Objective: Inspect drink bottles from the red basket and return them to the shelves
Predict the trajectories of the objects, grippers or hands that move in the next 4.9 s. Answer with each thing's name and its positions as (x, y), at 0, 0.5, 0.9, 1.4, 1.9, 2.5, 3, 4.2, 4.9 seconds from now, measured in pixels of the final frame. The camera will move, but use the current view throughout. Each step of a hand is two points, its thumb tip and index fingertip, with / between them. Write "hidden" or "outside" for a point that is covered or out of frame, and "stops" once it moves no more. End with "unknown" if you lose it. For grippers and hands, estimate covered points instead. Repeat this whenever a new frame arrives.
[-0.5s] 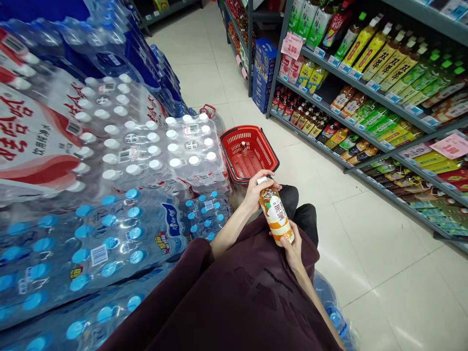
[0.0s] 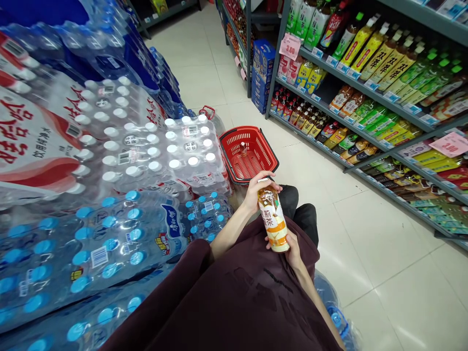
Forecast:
honey jasmine tea bottle with orange and white label: (273, 218) (277, 219) (281, 214) (292, 209) (313, 209) (313, 215) (352, 235) (327, 199) (420, 164)
left hand: (272, 181)/(273, 176) (271, 179)/(275, 177) (280, 176)/(278, 173) (294, 176)/(286, 170) (314, 194)/(309, 187) (323, 198)/(310, 197) (353, 239)/(359, 220) (317, 212)/(314, 200) (390, 180)/(392, 172)
right hand: (286, 234)/(271, 229) (293, 229)/(272, 230) (295, 228)/(278, 220) (297, 232)/(293, 210) (316, 231)/(310, 210) (302, 229)/(316, 214) (350, 231)/(352, 225) (340, 183)/(341, 190) (465, 141)/(450, 151)

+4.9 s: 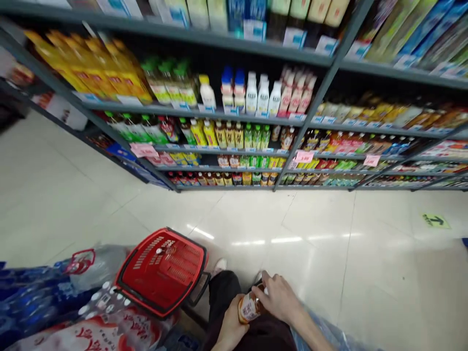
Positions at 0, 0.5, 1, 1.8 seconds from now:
honey jasmine tea bottle with orange and white label: (251, 306) (280, 253) (276, 162) (271, 121)
right hand: (256, 287)/(260, 284) (292, 240)/(299, 241) (282, 155)/(289, 166) (269, 115)/(274, 117)

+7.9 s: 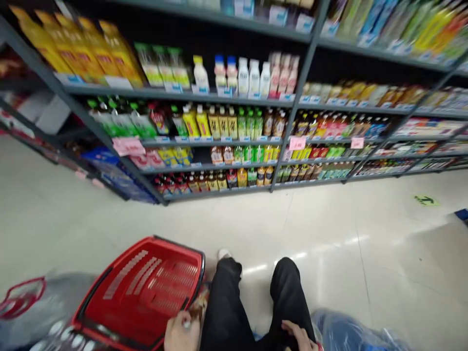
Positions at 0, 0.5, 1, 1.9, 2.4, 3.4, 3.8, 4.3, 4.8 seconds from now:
honey jasmine tea bottle with orange and white label: (196, 310) outside outside outside outside outside outside outside outside

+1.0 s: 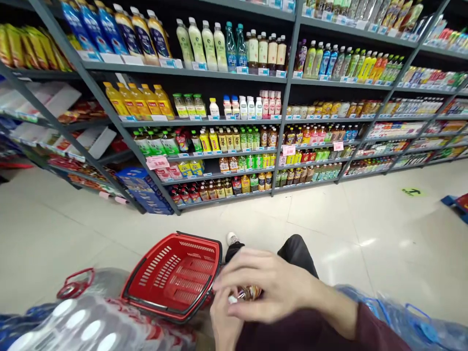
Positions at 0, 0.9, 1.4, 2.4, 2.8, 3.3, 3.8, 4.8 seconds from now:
honey jasmine tea bottle with orange and white label: (246, 293) (258, 279) (260, 271) (272, 266) (276, 266) stops
left hand: (240, 290)/(240, 292) (246, 291)/(250, 275) (252, 305)/(245, 273) (266, 302)/(273, 288) (276, 304)/(280, 287) (279, 309)/(281, 294) (284, 311)/(278, 290) (280, 307)/(276, 292)
right hand: (233, 312)/(214, 287) (264, 256)/(249, 269) (273, 245)/(251, 255) (284, 237)/(275, 230) (285, 236)/(277, 230) (285, 235)/(277, 232) (286, 235)/(278, 232) (291, 230)/(276, 232)

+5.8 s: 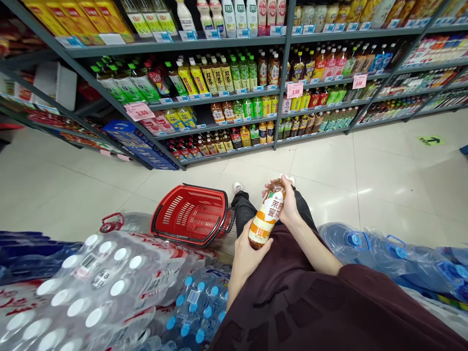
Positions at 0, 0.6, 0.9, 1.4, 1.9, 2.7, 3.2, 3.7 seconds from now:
honey jasmine tea bottle with orange and white label: (267, 214) (270, 218) (272, 217) (267, 211) (268, 212) (272, 217) (261, 218) (248, 227)
left hand: (269, 238)/(256, 218) (264, 246)/(270, 239) (262, 240)/(266, 229) (262, 234)/(250, 216) (269, 243)/(259, 223) (273, 245)/(270, 233) (267, 238)/(256, 218) (249, 234)/(251, 218)
right hand: (283, 174)/(274, 183) (286, 179)/(273, 185) (287, 177)/(277, 185) (279, 177)/(274, 183) (282, 178)/(270, 180) (279, 179)/(269, 182) (259, 189)/(256, 193) (244, 203)/(241, 196)

